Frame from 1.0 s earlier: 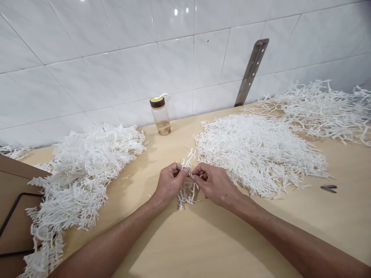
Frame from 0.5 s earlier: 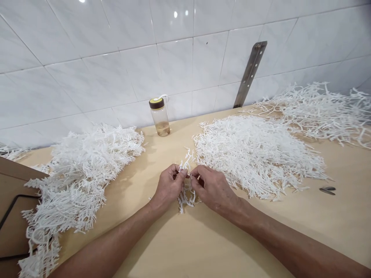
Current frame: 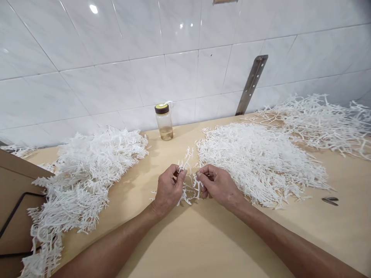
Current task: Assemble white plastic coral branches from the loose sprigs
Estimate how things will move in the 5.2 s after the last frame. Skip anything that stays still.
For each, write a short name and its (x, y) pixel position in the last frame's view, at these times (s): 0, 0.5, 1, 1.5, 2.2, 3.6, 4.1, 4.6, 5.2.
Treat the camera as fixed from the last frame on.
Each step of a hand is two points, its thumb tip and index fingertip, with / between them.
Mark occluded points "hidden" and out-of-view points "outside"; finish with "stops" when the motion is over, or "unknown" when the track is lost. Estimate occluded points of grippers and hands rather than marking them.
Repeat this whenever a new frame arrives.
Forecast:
bare white plastic branch stem: (188, 181) (190, 181) (190, 192) (189, 192) (184, 190) (204, 170) (206, 166) hidden hidden
left hand: (186, 172)/(184, 177) (187, 180)/(185, 185) (186, 179)/(186, 185) (187, 180)/(186, 184) (187, 171)/(183, 171) (185, 172)/(187, 164) (174, 164)/(170, 161) (174, 164)/(172, 162) (168, 168)/(172, 165)
right hand: (196, 175)/(198, 178) (203, 165)/(205, 169) (216, 158)/(219, 161) (245, 147)/(245, 143) (196, 189)/(187, 171) (206, 163)/(205, 170) (233, 157)/(223, 157) (231, 141)/(228, 137) (180, 184)/(179, 181)

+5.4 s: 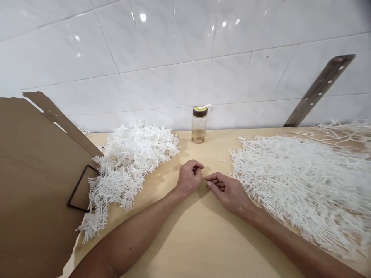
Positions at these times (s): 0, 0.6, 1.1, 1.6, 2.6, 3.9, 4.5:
large white plastic branch with sprigs: hidden hidden hidden hidden (196, 171) (208, 186) (236, 183)
left hand: (199, 170)/(204, 168) (199, 172)/(205, 170) (199, 165)/(204, 161) (152, 160)/(154, 147) (207, 196)/(209, 183) (215, 220)/(220, 201) (165, 179)/(173, 168)
right hand: (209, 183)/(206, 181) (209, 183)/(206, 181) (208, 182)/(205, 182) (206, 180)/(205, 182) (208, 180)/(205, 180) (207, 176)/(209, 186) (233, 159)/(226, 167)

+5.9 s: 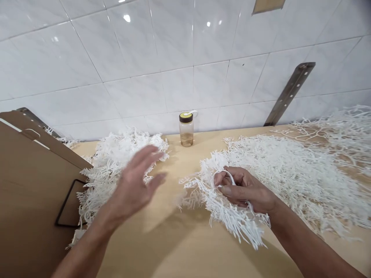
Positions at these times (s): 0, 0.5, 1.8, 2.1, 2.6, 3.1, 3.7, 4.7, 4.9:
large white plastic branch with sprigs: (226, 202) (210, 196) (233, 204) (252, 189) (297, 167) (243, 177) (207, 209) (217, 215) (218, 212)
small white plastic branch with sprigs: (192, 193) (192, 194) (198, 180) (193, 167) (172, 203) (142, 161) (165, 174) stops
left hand: (164, 172)/(166, 154) (181, 186)/(184, 187) (192, 183)/(194, 186) (169, 165)/(175, 164) (163, 170)/(168, 171) (136, 140)/(133, 133) (152, 164)/(147, 149) (202, 190)/(207, 184) (210, 194)/(207, 188)
right hand: (222, 189)/(216, 185) (211, 175)/(210, 184) (226, 173)/(221, 181) (251, 160)/(245, 165) (288, 142)/(277, 147) (244, 165)/(236, 169) (212, 202)/(211, 211) (224, 202)/(214, 192) (222, 195)/(220, 187)

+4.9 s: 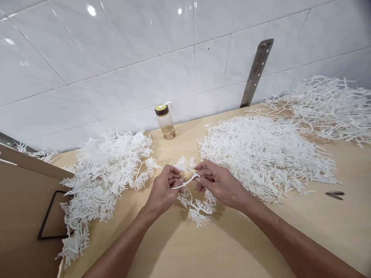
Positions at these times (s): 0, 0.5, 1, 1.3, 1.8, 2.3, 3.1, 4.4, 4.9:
large white plastic branch with sprigs: (194, 195) (190, 198) (191, 191) (190, 189) (187, 190) (186, 190) (187, 192) (184, 194) (186, 197)
left hand: (186, 180)/(184, 175) (189, 174)/(195, 183) (191, 167)/(190, 173) (191, 167)/(188, 175) (191, 165)/(189, 173) (191, 165)/(188, 172) (191, 167)/(182, 179) (191, 168)/(178, 181) (195, 171)/(180, 183)
right hand: (196, 179)/(195, 172) (194, 181)/(193, 183) (190, 184)/(190, 187) (190, 188)/(189, 190) (198, 168)/(197, 167) (193, 177)/(187, 169) (197, 165)/(197, 167) (197, 166)/(198, 173) (200, 170)/(199, 172)

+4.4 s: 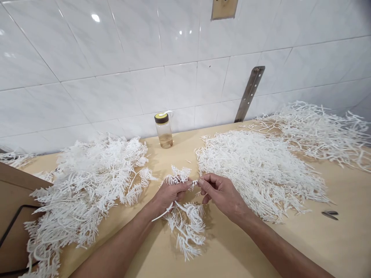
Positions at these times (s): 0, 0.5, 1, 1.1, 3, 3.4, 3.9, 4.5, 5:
left hand: (193, 182)/(177, 196) (198, 186)/(180, 198) (199, 186)/(182, 197) (199, 186)/(182, 197) (198, 183)/(182, 197) (197, 182)/(180, 199) (200, 186)/(187, 197) (194, 181)/(179, 201) (198, 182)/(181, 201)
right hand: (200, 180)/(199, 187) (202, 184)/(200, 186) (202, 185)/(199, 189) (202, 185)/(199, 189) (202, 187)/(196, 183) (197, 185)/(195, 186) (200, 185)/(198, 189) (235, 166)/(235, 163) (194, 185)/(193, 188)

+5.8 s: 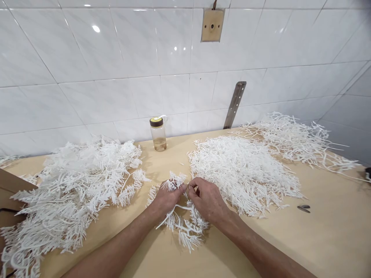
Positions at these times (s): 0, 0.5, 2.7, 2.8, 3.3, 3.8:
right hand: (192, 187)/(190, 191) (207, 174)/(207, 178) (189, 190)/(188, 194) (190, 190)/(187, 191) (186, 185)/(186, 189) (185, 184)/(186, 191)

